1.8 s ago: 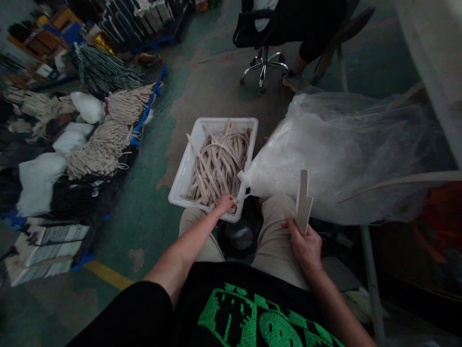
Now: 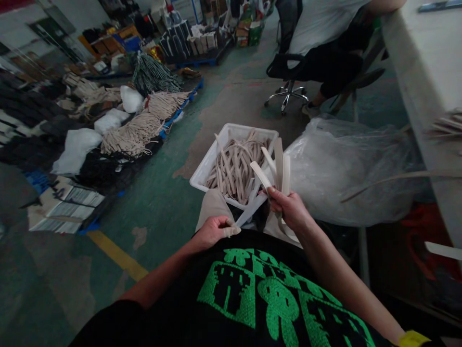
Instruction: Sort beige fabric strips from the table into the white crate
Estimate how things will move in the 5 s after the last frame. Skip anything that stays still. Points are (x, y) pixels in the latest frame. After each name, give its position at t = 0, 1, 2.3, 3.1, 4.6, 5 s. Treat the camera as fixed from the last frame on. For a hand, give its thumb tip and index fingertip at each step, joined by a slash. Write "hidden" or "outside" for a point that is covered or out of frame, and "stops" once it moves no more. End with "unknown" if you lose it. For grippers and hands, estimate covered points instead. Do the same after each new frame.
bunch of beige fabric strips: (283, 179) (278, 174) (269, 192) (276, 191) (269, 183) (269, 184)
single beige fabric strip: (263, 178) (260, 178) (255, 199) (255, 195) (251, 188) (254, 190)
clear plastic sleeve: (250, 210) (254, 200) (243, 194) (227, 192) (230, 184) (241, 185)
left hand: (240, 232)/(236, 232) (255, 220)/(253, 222) (257, 197)/(255, 198) (250, 191)/(251, 194) (257, 191)/(262, 193) (255, 190)/(258, 191)
right hand: (268, 187)/(265, 196) (264, 185)/(267, 191) (263, 203)/(267, 215) (269, 202)/(278, 214) (265, 198)/(270, 202) (265, 199)/(269, 204)

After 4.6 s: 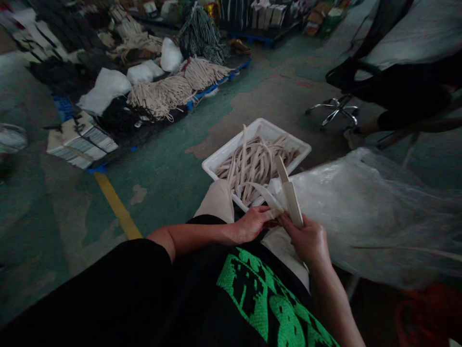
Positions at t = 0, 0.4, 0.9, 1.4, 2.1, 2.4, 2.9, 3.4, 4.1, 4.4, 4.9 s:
bunch of beige fabric strips: (292, 202) (292, 204) (293, 214) (296, 217) (331, 236) (343, 254) (340, 208) (338, 203) (309, 211) (324, 211) (299, 202)
single beige fabric strip: (270, 200) (272, 204) (273, 210) (274, 213) (286, 223) (278, 222) (258, 227) (279, 234) (286, 204) (282, 212) (278, 209)
clear plastic sleeve: (249, 187) (260, 192) (259, 190) (260, 193) (277, 210) (271, 210) (280, 181) (315, 190) (291, 185) (291, 198) (284, 209)
left hand: (279, 208)/(281, 211) (276, 205)/(277, 207) (273, 201)/(273, 201) (275, 206)/(275, 208) (255, 183)/(263, 188) (241, 160)/(244, 157) (278, 198)/(277, 201) (280, 219)/(288, 213) (297, 212)/(288, 212) (289, 213)/(282, 212) (290, 211)/(285, 204)
right hand: (283, 217)/(283, 221) (282, 218)/(281, 223) (284, 225)/(282, 234) (287, 228)/(284, 238) (308, 248)/(302, 246) (315, 263)/(310, 262) (318, 212)/(308, 207) (308, 208)/(299, 217) (289, 220)/(284, 225) (300, 216)/(294, 209) (286, 214)/(282, 216)

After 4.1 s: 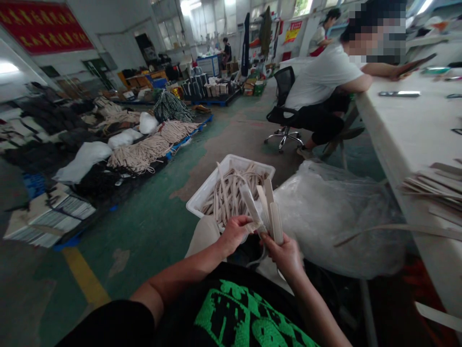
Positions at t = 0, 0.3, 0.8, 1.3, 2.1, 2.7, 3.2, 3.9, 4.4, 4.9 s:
bunch of beige fabric strips: (274, 220) (282, 216) (264, 214) (271, 217) (272, 191) (304, 232) (303, 248) (300, 253) (298, 242) (264, 210)
single beige fabric strip: (256, 220) (255, 228) (251, 226) (253, 222) (258, 222) (249, 196) (243, 181) stops
clear plastic sleeve: (250, 202) (252, 213) (249, 224) (254, 229) (255, 236) (248, 205) (244, 188) stops
clear plastic sleeve: hidden hidden hidden hidden hidden hidden hidden (247, 209) (214, 198) (248, 227)
right hand: (260, 232)/(261, 240) (265, 225)/(265, 222) (256, 228)/(257, 231) (256, 228)/(257, 234) (261, 205)/(263, 210) (288, 239)/(287, 245) (292, 252)/(290, 260) (290, 251)/(291, 260) (287, 245)/(285, 257) (249, 221)/(252, 227)

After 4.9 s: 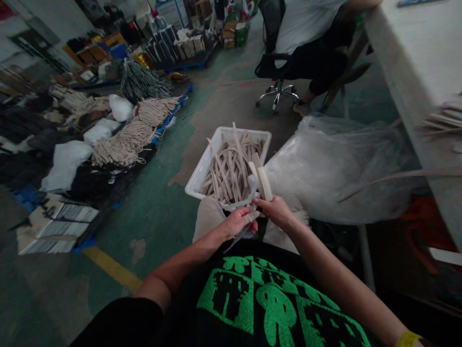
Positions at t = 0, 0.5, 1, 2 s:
bunch of beige fabric strips: (264, 184) (271, 170) (288, 205) (267, 223)
clear plastic sleeve: (249, 204) (259, 221) (242, 209) (214, 188)
left hand: (258, 214)/(258, 219) (267, 244)/(261, 252) unknown
right hand: (250, 198)/(254, 203) (263, 186)/(268, 191) (281, 215)/(272, 221) (262, 232)/(266, 239)

